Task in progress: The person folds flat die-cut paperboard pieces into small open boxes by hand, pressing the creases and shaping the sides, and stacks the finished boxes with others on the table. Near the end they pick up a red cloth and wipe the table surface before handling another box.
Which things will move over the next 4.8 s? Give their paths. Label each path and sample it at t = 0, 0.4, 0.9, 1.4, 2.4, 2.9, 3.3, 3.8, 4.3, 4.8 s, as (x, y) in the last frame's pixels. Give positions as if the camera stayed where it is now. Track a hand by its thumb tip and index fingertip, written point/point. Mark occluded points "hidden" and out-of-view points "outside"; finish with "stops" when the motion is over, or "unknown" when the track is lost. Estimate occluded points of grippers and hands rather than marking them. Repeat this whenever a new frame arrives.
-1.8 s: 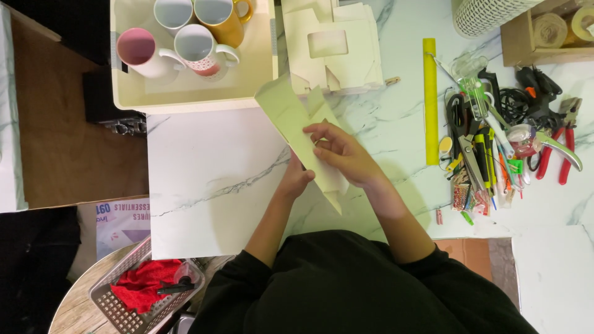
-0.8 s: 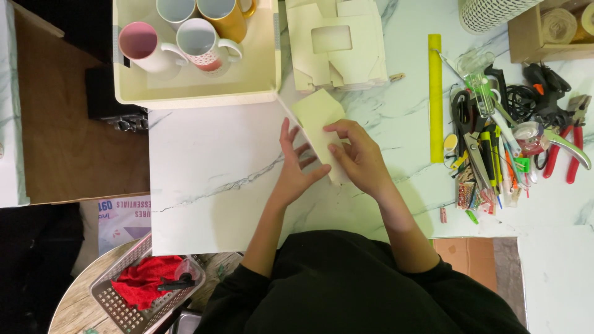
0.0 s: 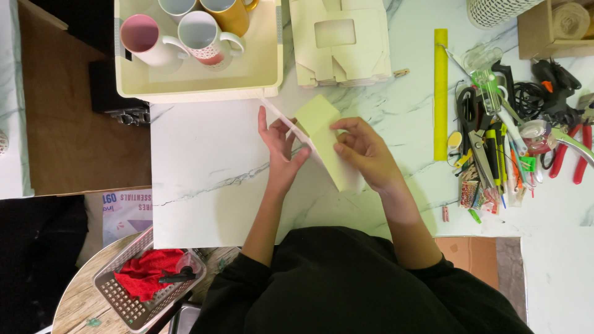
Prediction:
white paperboard mug box: (322, 139) (342, 124) (330, 132) (347, 159) (351, 159) (357, 165) (360, 161) (358, 158) (349, 145) (346, 140)
left hand: (309, 149)/(262, 109) (316, 154)/(282, 113) (334, 183)/(357, 171) (356, 191)/(358, 154) (349, 204)/(340, 126) (344, 208)/(353, 155) (347, 204)/(351, 151) (347, 198)/(347, 147) (348, 188)/(336, 134) (346, 187)/(335, 137)
right hand: (337, 148)/(334, 130) (356, 131)/(356, 110) (361, 135)/(347, 114) (371, 137)/(360, 119) (363, 158)/(368, 107) (392, 126)/(369, 120) (387, 143)/(363, 126) (379, 154)/(367, 142) (378, 186)/(374, 174) (373, 162)/(371, 155)

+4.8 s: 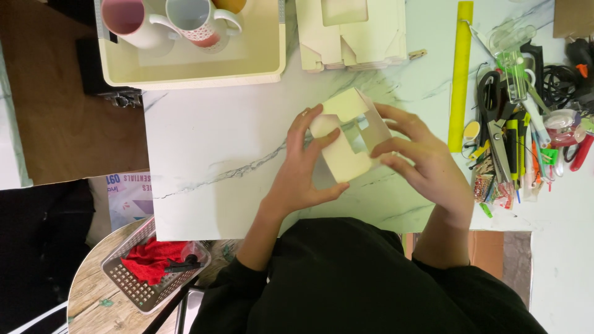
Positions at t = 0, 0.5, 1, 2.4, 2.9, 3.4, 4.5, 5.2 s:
white paperboard mug box: (349, 135) (354, 132) (349, 134) (355, 142) (354, 142) (356, 141) (343, 139) (309, 117)
left hand: (347, 186)/(337, 132) (368, 168)/(352, 137) (359, 169)/(345, 121) (362, 176)/(342, 127) (361, 175)/(345, 129) (362, 174)/(346, 128) (340, 148)/(301, 99) (301, 165)/(279, 128)
right hand: (377, 161)/(375, 154) (366, 136)/(373, 108) (374, 141)/(383, 113) (355, 140)/(357, 122) (352, 140)/(357, 124) (355, 138)/(354, 126) (351, 139)/(372, 111) (308, 187)/(301, 185)

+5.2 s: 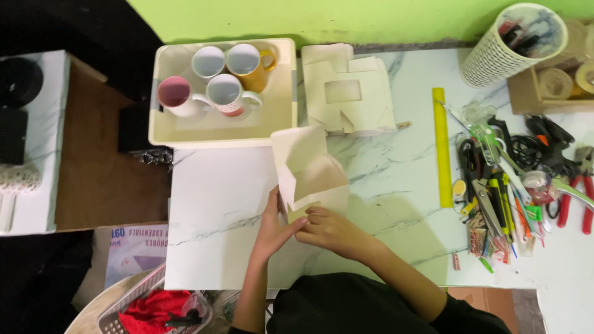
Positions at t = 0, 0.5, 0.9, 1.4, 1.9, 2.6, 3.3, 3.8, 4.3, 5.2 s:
white paperboard mug box: (311, 178) (238, 206) (221, 184) (213, 177) (223, 168) stops
white paperboard mug box: (346, 91) (346, 91) (346, 91) (346, 91) (346, 91) (329, 120) (343, 210) (356, 205) (349, 206) (341, 202)
left hand: (304, 218)/(285, 186) (225, 212)/(217, 208) (214, 190)/(201, 182) (228, 216)/(215, 212) (300, 196)/(302, 192) (322, 192)/(301, 158) (348, 243)/(322, 163) (346, 241)/(343, 186) (339, 244)/(352, 195) (329, 237)/(343, 194)
right hand: (310, 237)/(305, 235) (281, 228)/(264, 222) (254, 201)/(235, 188) (244, 196)/(243, 183) (328, 150)/(327, 123) (325, 164)/(336, 126) (342, 185)/(333, 172) (373, 165)/(356, 164) (366, 168)/(354, 157) (365, 179)/(342, 167)

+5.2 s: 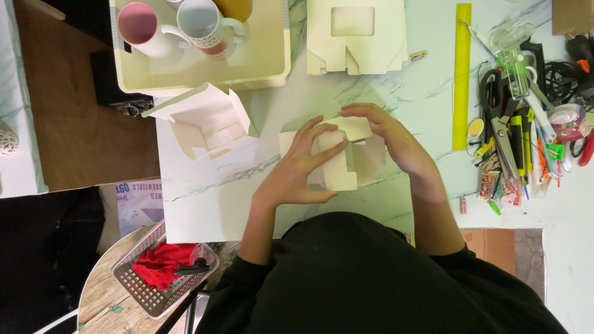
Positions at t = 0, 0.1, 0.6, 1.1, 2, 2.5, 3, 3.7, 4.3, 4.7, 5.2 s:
white paperboard mug box: (345, 153) (346, 151) (321, 126) (324, 138) (326, 145) (321, 145) (320, 147) (327, 158) (321, 128) (265, 155) (219, 141)
left hand: (332, 193)/(348, 146) (335, 190)/(350, 143) (323, 168)/(316, 116) (325, 178)/(326, 129) (338, 163)/(330, 126) (337, 163)/(325, 122) (335, 164)/(325, 123) (329, 166)/(297, 124) (308, 158)/(291, 129) (267, 172)/(242, 156) (232, 164)/(204, 145)
right hand: (374, 128)/(347, 113) (371, 129)/(349, 107) (363, 135)/(344, 121) (354, 156)/(349, 108) (342, 148)/(335, 119) (336, 142)/(335, 124) (329, 138)/(332, 123) (335, 151)/(341, 111) (328, 196)/(308, 191) (308, 190)/(293, 122) (246, 166)/(245, 113)

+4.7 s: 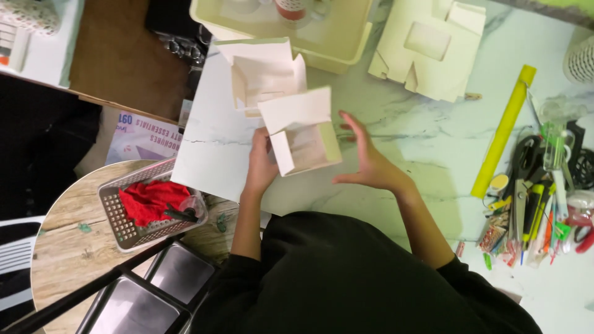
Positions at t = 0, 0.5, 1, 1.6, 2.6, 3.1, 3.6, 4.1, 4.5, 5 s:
white paperboard mug box: (302, 137) (258, 109) (251, 91) (275, 83) stops
white paperboard mug box: (428, 45) (428, 45) (428, 45) (428, 45) (431, 87) (411, 120) (413, 126) (409, 127) (412, 137) (411, 132)
left hand: (292, 156)/(276, 131) (261, 136)/(242, 108) (266, 141)/(264, 140) (354, 129)/(355, 123) (403, 150)/(400, 71) (403, 178)/(412, 128) (377, 129)/(379, 122) (381, 153)/(389, 140) (382, 178)/(395, 153) (390, 161)/(405, 153)
right hand: (332, 183)/(345, 115) (275, 142)/(296, 93) (271, 136)/(296, 85) (383, 100)/(397, 72) (415, 119)/(437, 74) (423, 127)/(425, 90) (457, 118)/(435, 103) (447, 111)/(423, 99) (455, 108)/(425, 103) (434, 123)/(419, 104)

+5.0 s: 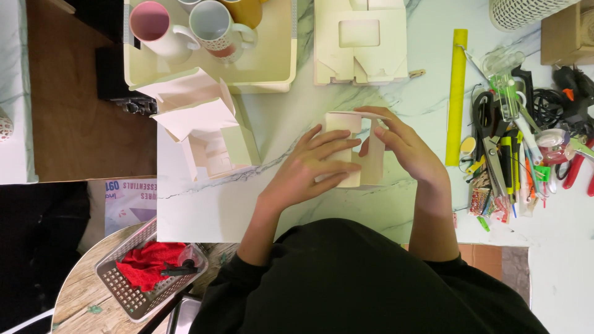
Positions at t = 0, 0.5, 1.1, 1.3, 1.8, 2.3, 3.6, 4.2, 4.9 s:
white paperboard mug box: (354, 149) (350, 151) (355, 144) (359, 146) (360, 152) (360, 155) (336, 144) (332, 142) (331, 143)
left hand: (347, 178)/(357, 168) (367, 196)/(374, 188) (357, 178)/(358, 172) (345, 176)/(349, 170) (339, 175)/(357, 132) (335, 179)/(360, 129) (333, 164)/(335, 115) (337, 165)/(335, 118) (343, 167)/(339, 118)
right hand: (377, 128)/(360, 113) (373, 119)/(358, 115) (385, 119)/(366, 109) (386, 127)/(362, 112) (381, 140)/(358, 113) (372, 141)/(351, 115) (339, 140)/(341, 119) (329, 151)/(340, 98) (331, 140)/(342, 109)

